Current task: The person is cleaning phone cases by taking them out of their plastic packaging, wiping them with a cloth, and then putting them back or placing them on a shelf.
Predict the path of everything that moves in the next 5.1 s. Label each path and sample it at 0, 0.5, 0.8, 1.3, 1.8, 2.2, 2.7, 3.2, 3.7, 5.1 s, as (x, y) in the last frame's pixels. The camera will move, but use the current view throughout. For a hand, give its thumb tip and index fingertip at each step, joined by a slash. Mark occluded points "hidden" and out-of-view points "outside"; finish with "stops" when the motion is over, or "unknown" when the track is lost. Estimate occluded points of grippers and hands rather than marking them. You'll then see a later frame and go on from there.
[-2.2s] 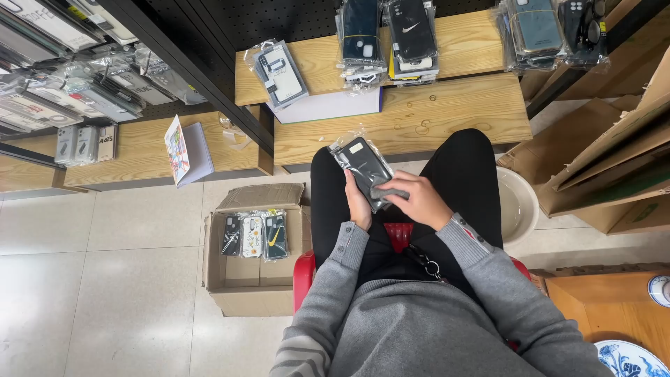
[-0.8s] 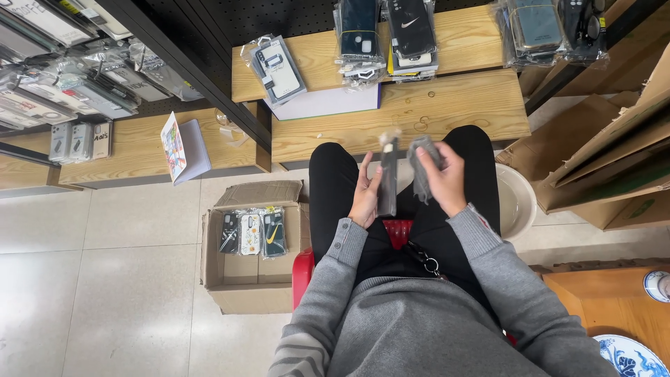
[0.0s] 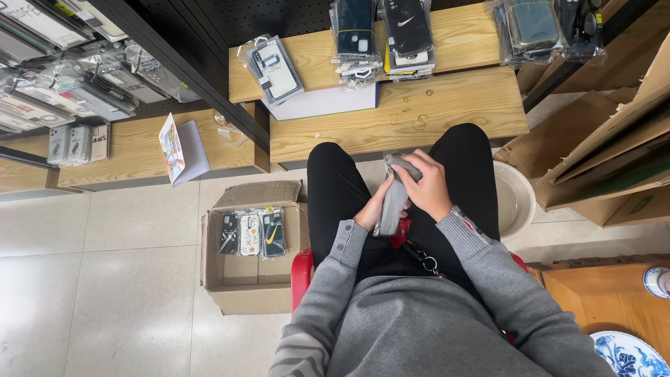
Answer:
black phone case in clear plastic bag: (394, 199) (392, 196) (389, 195) (383, 186) (384, 189) (377, 184) (367, 180) (386, 189) (388, 184) (377, 181)
gray cleaning cloth: (404, 167) (411, 160) (416, 160) (407, 168) (413, 168) (404, 172) (403, 190) (416, 164) (417, 160) (386, 191)
left hand: (394, 178)/(410, 182) (386, 176)/(405, 177) (376, 166)/(407, 173) (372, 156)/(373, 166) (382, 164)/(384, 172) (372, 163)/(378, 167) (359, 160)/(367, 166) (377, 160)/(384, 163) (367, 162)/(402, 169) (375, 166)/(380, 155)
right hand: (395, 165)/(395, 162) (402, 160)/(403, 159) (408, 157)/(409, 157) (396, 167)/(398, 166) (400, 165)/(404, 167) (392, 173)/(396, 175) (389, 194)/(392, 193) (405, 161)/(409, 161) (409, 152)/(411, 154) (379, 193)/(374, 189)

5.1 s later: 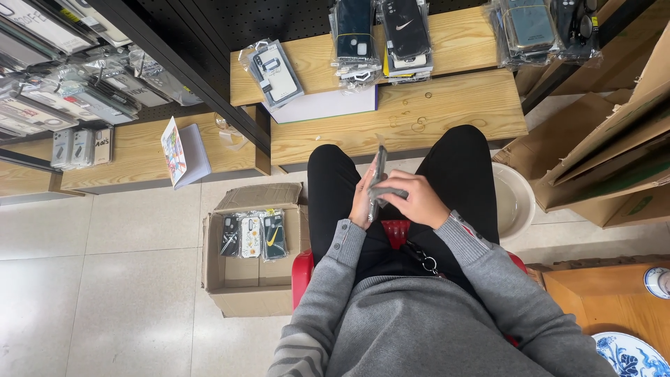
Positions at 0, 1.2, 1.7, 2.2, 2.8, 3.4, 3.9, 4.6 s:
black phone case in clear plastic bag: (377, 182) (353, 175) (358, 179) (359, 179) (385, 174) (393, 177) (378, 167) (392, 176)
gray cleaning cloth: (386, 192) (415, 170) (386, 195) (398, 180) (417, 165) (406, 170) (389, 188) (386, 186)
left hand: (376, 167)/(380, 156) (339, 165)/(366, 155) (336, 167)/(366, 160) (335, 167)/(372, 157) (378, 165)/(371, 154) (381, 169)/(378, 154) (364, 162)/(361, 149) (359, 169)/(390, 168)
right hand: (380, 193)/(374, 189) (403, 161)/(405, 162) (375, 194)/(375, 191) (391, 178)/(392, 173) (407, 159)/(410, 159) (400, 170)/(397, 164) (387, 188)/(380, 186) (386, 188)/(380, 182)

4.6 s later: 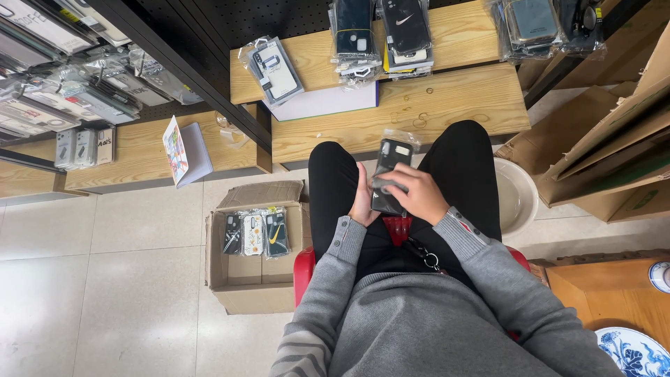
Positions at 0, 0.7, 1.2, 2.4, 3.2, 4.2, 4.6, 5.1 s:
black phone case in clear plastic bag: (393, 174) (395, 176) (393, 175) (362, 163) (312, 79) (346, 40) (336, 41) (325, 61)
gray cleaning cloth: (386, 183) (395, 176) (392, 179) (386, 187) (405, 167) stops
left hand: (359, 166)/(390, 165) (370, 170)/(398, 172) (369, 164)/(394, 162) (354, 161)/(351, 148) (309, 73)/(302, 71) (338, 30)/(345, 38) (329, 32)/(337, 33) (313, 51)/(296, 38)
right hand: (386, 186)/(380, 179) (391, 178)/(388, 172) (388, 179)/(383, 174) (381, 187)/(379, 183) (394, 163)/(396, 163) stops

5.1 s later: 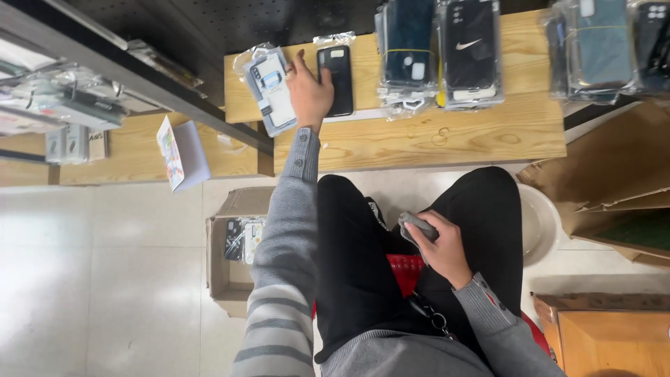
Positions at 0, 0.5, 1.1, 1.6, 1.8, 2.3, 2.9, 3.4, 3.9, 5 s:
gray cleaning cloth: (417, 226) (414, 229) (421, 224) (425, 223) (399, 244) (426, 224) (410, 230) (381, 250) (428, 223) (385, 254)
phone case in white retail box: (272, 91) (274, 86) (309, 129) (387, 218) (390, 230) (406, 239) (396, 228) (374, 223) (409, 269) (383, 234)
left hand: (323, 69)/(303, 51) (294, 91)/(254, 93) (309, 138)/(299, 129) (375, 213)/(374, 201) (388, 224)/(378, 204) (402, 236)/(395, 214) (386, 222)/(378, 205) (354, 218)/(366, 205) (395, 258)/(408, 241) (344, 229)/(378, 207)
right hand: (407, 226)/(409, 225) (399, 224)/(406, 224) (417, 214)/(417, 208) (416, 223)/(418, 217) (391, 245)/(389, 238) (420, 224)/(418, 218) (408, 233)/(405, 226) (383, 257)/(376, 253) (423, 222)/(422, 217) (383, 259)/(377, 255)

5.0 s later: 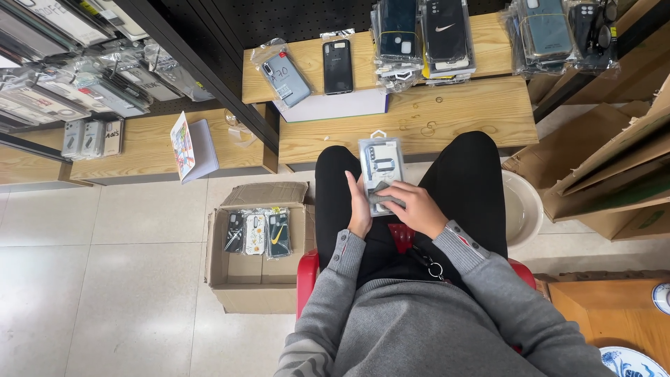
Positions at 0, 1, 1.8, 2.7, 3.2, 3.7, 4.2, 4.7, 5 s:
gray cleaning cloth: (385, 195) (417, 168) (430, 163) (420, 171) (404, 188) (444, 157) (444, 159) (430, 162) (428, 164)
phone case in white retail box: (383, 175) (410, 192) (400, 184) (395, 183) (381, 175) (409, 191) (409, 186) (413, 192) (411, 193)
left hand: (349, 167)/(378, 158) (388, 177)/(409, 183) (398, 175)/(403, 179) (390, 178)/(396, 184) (378, 167)/(384, 167) (410, 188)/(410, 187) (412, 184)/(409, 180) (417, 197)/(415, 185) (411, 180)/(418, 186)
right hand: (383, 200)/(378, 196) (410, 170)/(414, 165) (423, 157)/(426, 156) (410, 168)/(416, 167) (392, 189)/(397, 190) (437, 148)/(442, 152) (436, 151)/(441, 154) (421, 156)/(422, 156) (423, 156)/(422, 153)

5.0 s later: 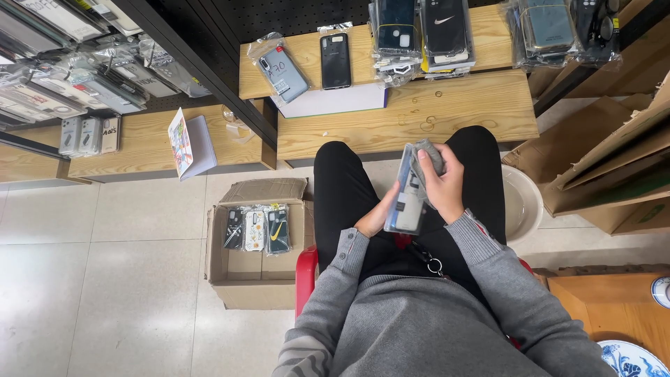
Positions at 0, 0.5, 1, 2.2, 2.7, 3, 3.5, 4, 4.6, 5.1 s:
gray cleaning cloth: (427, 159) (411, 171) (393, 187) (372, 195) (405, 170) (375, 194) (416, 163) (392, 189) (423, 166) (409, 178)
phone case in white retail box: (409, 190) (395, 182) (385, 174) (372, 171) (385, 177) (375, 171) (382, 175) (384, 173) (393, 177) (385, 170)
left hand: (410, 176)/(417, 182) (389, 173)/(403, 176) (375, 162)/(386, 146) (381, 184)/(401, 185) (373, 182)/(396, 181) (366, 179)/(390, 176) (368, 178)/(391, 175) (379, 171)/(388, 171) (392, 176)/(385, 151) (376, 166)/(369, 156)
right hand: (421, 151)/(421, 148) (402, 169)/(401, 162) (388, 190)/(381, 184) (376, 205)/(364, 200) (400, 176)/(394, 171) (379, 204)/(370, 199) (409, 168)/(406, 159) (383, 191)/(377, 185) (411, 164)/(414, 160) (398, 177)/(396, 172)

